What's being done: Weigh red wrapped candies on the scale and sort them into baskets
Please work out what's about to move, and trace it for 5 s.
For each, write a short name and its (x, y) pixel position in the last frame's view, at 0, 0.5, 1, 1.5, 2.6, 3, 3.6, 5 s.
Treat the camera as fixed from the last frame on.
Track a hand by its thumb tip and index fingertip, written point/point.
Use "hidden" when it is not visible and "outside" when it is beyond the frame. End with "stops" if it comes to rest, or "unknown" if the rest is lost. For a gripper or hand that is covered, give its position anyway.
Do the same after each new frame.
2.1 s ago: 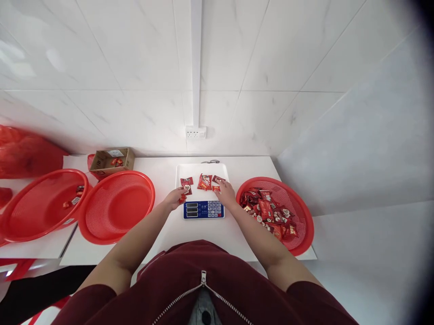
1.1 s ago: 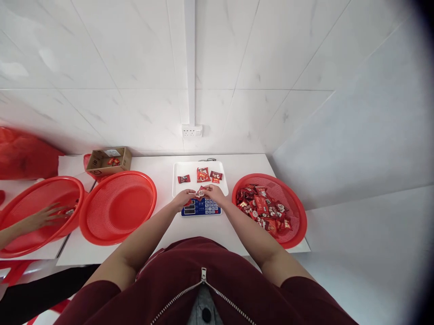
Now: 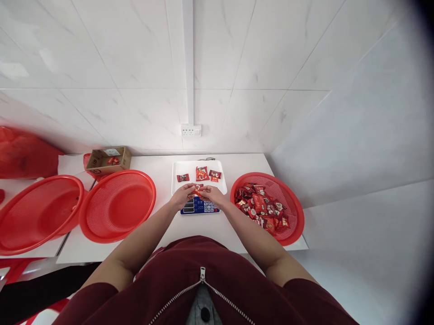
small orange-red candy: hidden hidden (200, 197) (198, 196) (200, 206) (201, 205) hidden (185, 194)
small orange-red candy: (214, 180) (214, 180) (214, 180) (214, 180) (214, 180) (214, 180) (209, 180) (209, 188)
dark-framed eyeglasses: (207, 159) (207, 159) (207, 159) (207, 159) (207, 159) (207, 159) (207, 159) (216, 151)
left hand: (197, 187)/(196, 186) (196, 183)/(194, 185) (198, 195)/(195, 195) (198, 197)/(196, 196) (200, 205)/(197, 203) (202, 203)/(199, 204) (191, 201)/(189, 204) (184, 190)/(184, 191)
right hand: (197, 192)/(199, 190) (201, 187)/(202, 189) (202, 197)/(205, 199) (207, 193)/(205, 192) (199, 206)/(199, 206) (203, 207)/(203, 207) (211, 183)/(210, 182) (218, 153)/(219, 156)

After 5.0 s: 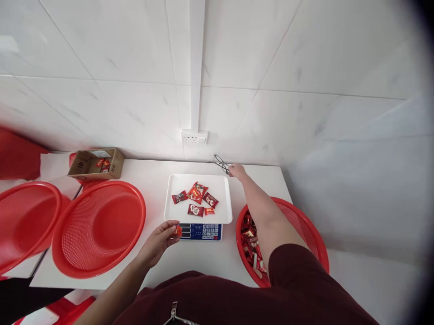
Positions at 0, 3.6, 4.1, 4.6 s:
small orange-red candy: (178, 231) hidden (203, 247) (185, 218)
left hand: (177, 227)/(178, 224) (206, 246)/(201, 247) (205, 244)/(206, 243) (186, 220)/(183, 217)

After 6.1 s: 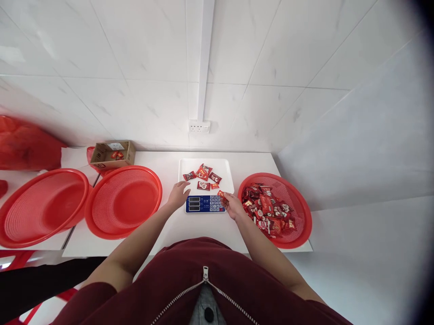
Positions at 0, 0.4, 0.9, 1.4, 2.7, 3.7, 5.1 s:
small dark red candy: (189, 176) (189, 178) hidden hidden (174, 191) stops
dark maroon candy packet: (215, 178) (215, 178) (215, 178) (215, 178) (215, 178) (152, 194) (149, 188)
small orange-red candy: (221, 194) (222, 197) (224, 198) (223, 196) (225, 197) (214, 181) (224, 194)
left hand: (190, 190)/(191, 184) (206, 185)/(205, 176) (203, 176)/(205, 172) (198, 187)/(197, 177) (209, 188)/(211, 185) (156, 195)/(151, 188) (151, 195)/(132, 187)
right hand: (222, 192)/(224, 194) (224, 195)/(225, 196) (225, 196)/(227, 197) (224, 194)/(225, 195) (226, 195)/(226, 195) (215, 185)/(215, 179) (221, 187)/(220, 184)

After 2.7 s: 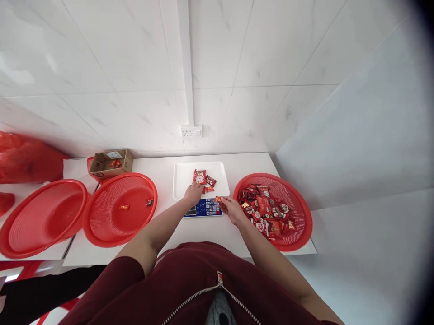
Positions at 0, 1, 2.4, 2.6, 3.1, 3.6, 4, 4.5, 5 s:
large red candy packet: (199, 176) (199, 176) (199, 176) (199, 176) (197, 175) (175, 189) (118, 227) stops
dark maroon candy packet: (210, 181) (147, 201) (144, 194) stops
maroon candy with white emblem: (201, 189) hidden hidden (133, 204) stops
small orange-red candy: (218, 200) (209, 184) (218, 197) (216, 199) (218, 199) (211, 193) (203, 192) (205, 199) (204, 211)
left hand: (204, 192)/(205, 188) (150, 201)/(147, 194) (145, 201)/(127, 194) (184, 188)/(179, 177) (197, 180)/(197, 170) (140, 200)/(135, 194) (204, 195)/(201, 196) (206, 204)/(202, 202) (207, 209)/(203, 206)
right hand: (220, 198)/(220, 198) (210, 188)/(210, 182) (214, 190)/(213, 187) (212, 192)/(212, 189) (215, 195)/(214, 192) (211, 191)/(213, 184) (202, 194)/(203, 188) (203, 198)/(204, 198) (204, 204)/(206, 206)

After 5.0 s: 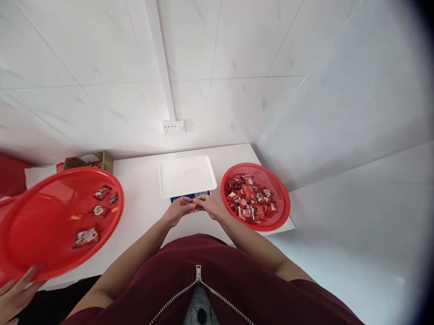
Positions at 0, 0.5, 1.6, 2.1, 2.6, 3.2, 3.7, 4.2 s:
small orange-red candy: (193, 206) (196, 199) (200, 183) stops
small dark red candy: hidden hidden hidden hidden hidden hidden (189, 184) (180, 179)
long red and dark candy packet: hidden hidden hidden hidden (237, 191) (229, 198) (192, 183) hidden
red packet with gold print: hidden hidden hidden hidden hidden (242, 206) (230, 207) (228, 207)
left hand: (195, 204)/(192, 201) (195, 202)/(192, 200) (187, 200)/(185, 199) (192, 201)/(189, 200) (205, 206)/(201, 205) (232, 189)/(230, 186) (189, 178)/(188, 178) (181, 183)/(176, 180)
right hand: (192, 200)/(195, 201) (196, 192)/(198, 195) (244, 192)/(239, 189) (226, 192)/(228, 182) (236, 183)/(234, 183) (233, 192)/(231, 189) (222, 195)/(222, 192) (220, 196)/(221, 191)

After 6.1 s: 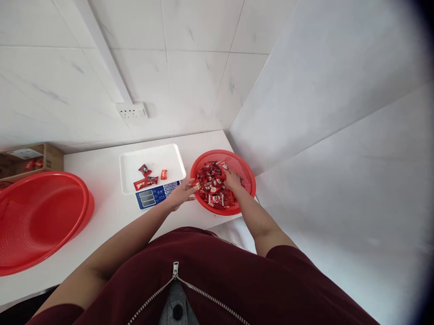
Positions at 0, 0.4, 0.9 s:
bright red candy packet: hidden (231, 172) (200, 164)
left hand: (198, 189)/(197, 182) (190, 198)/(189, 196) (155, 208)/(154, 207)
right hand: (225, 180)/(223, 170) (228, 172)/(228, 172) (204, 165)/(204, 165)

